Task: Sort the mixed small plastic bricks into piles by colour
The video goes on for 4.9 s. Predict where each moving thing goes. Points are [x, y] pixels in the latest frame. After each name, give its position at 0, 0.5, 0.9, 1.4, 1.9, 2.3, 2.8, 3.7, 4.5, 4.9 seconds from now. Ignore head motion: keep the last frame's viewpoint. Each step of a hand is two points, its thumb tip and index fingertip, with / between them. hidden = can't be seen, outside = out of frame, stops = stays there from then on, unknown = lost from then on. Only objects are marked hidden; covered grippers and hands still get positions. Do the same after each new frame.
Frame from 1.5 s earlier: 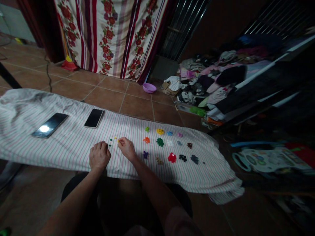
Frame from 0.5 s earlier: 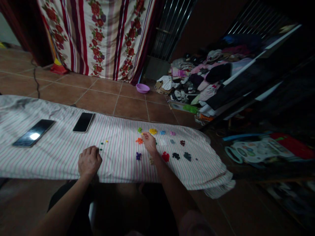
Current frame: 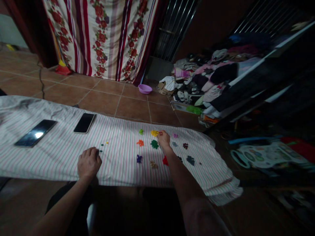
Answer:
small yellow brick: [107, 143] [107, 143] [107, 143] [107, 143] [107, 143] [108, 143] [115, 152] [152, 136] [157, 132] hidden
right hand: [159, 135]/[158, 133] [159, 134]/[156, 132] [156, 143]/[153, 141] [127, 152]/[122, 150] [109, 143]/[104, 141] [109, 145]/[107, 145] [115, 153]/[112, 153] [153, 138]/[151, 137] [157, 132]/[154, 130] [157, 132]/[153, 130]

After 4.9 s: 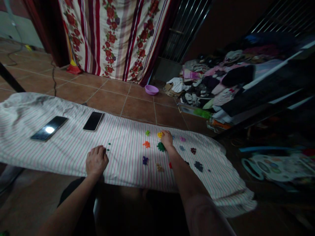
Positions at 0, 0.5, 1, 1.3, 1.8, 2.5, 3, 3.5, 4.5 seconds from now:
small dark green brick: [108, 149] [108, 149] [108, 149] [108, 149] [108, 150] [124, 154] [158, 148] [163, 146] hidden
right hand: [164, 135]/[159, 132] [162, 135]/[158, 133] [141, 140]/[136, 139] [123, 147]/[119, 145] [108, 151]/[106, 149] [125, 156]/[122, 154] [158, 150]/[156, 147] [165, 146]/[163, 144] [156, 145]/[153, 143]

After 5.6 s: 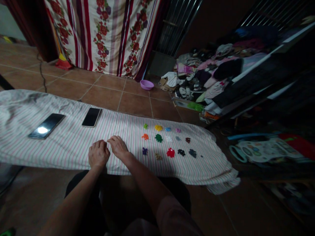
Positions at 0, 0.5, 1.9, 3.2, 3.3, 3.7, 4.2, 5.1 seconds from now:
small dark green brick: [109, 142] [122, 149] hidden hidden hidden hidden hidden hidden
left hand: [105, 147]/[106, 144] [105, 147]/[105, 145] [117, 161]/[118, 153] [143, 145]/[147, 146] [143, 144]/[146, 144] [139, 141]/[142, 141] [142, 138]/[141, 135] [146, 137]/[145, 135]
right hand: [110, 143]/[107, 143] [123, 151]/[120, 150] [174, 160]/[172, 157] [164, 138]/[160, 136] [164, 137]/[160, 135] [164, 136]/[159, 135] [165, 137]/[161, 135] [170, 139]/[165, 137]

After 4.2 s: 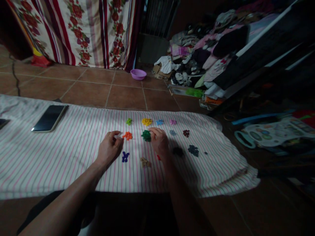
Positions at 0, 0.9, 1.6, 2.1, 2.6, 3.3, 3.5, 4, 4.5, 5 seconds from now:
left hand: [120, 138]/[120, 134] [127, 135]/[127, 133] [129, 139]/[132, 134] [126, 136]/[129, 135] [118, 142]/[126, 138] [128, 164]/[127, 152] [127, 160]/[127, 154] [123, 160]/[123, 153] [125, 162]/[122, 153] [121, 163]/[121, 152]
right hand: [153, 133]/[147, 131] [159, 136]/[152, 133] [154, 141]/[147, 139] [148, 149]/[142, 148] [134, 153]/[127, 151] [133, 150]/[126, 147] [144, 147]/[139, 144] [148, 163]/[147, 157] [143, 167]/[139, 157] [140, 167]/[137, 158]

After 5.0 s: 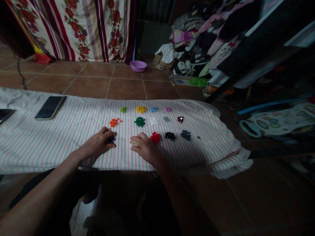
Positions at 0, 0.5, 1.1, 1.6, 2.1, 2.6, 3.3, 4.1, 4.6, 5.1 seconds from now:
left hand: [115, 145]/[115, 136] [124, 146]/[123, 134] [142, 152]/[144, 144] [156, 160]/[160, 147] [158, 154]/[161, 139] [162, 146]/[162, 130] [161, 143]/[163, 139] stops
right hand: [132, 149]/[129, 141] [152, 140]/[150, 134] [158, 144]/[155, 135] [162, 144]/[156, 136] [165, 144]/[158, 135] [163, 141]/[156, 133] [173, 135]/[169, 132] [166, 138]/[162, 139] [168, 136]/[163, 136] [206, 142]/[201, 135]

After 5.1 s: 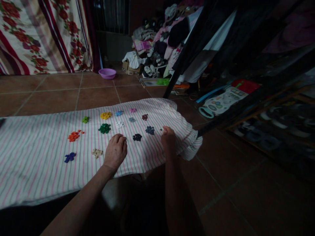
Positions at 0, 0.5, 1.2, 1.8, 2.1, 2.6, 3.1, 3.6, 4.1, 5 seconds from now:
small dark grey brick: [161, 129] [155, 129] hidden hidden hidden hidden hidden hidden hidden hidden
right hand: [166, 132]/[162, 127] [159, 131]/[154, 127] [144, 128]/[143, 128] [148, 128]/[145, 128] [148, 128]/[145, 129] [150, 128]/[147, 130] [149, 124]/[146, 123] [134, 127]/[129, 126] [131, 125]/[126, 125] [134, 118]/[130, 115]

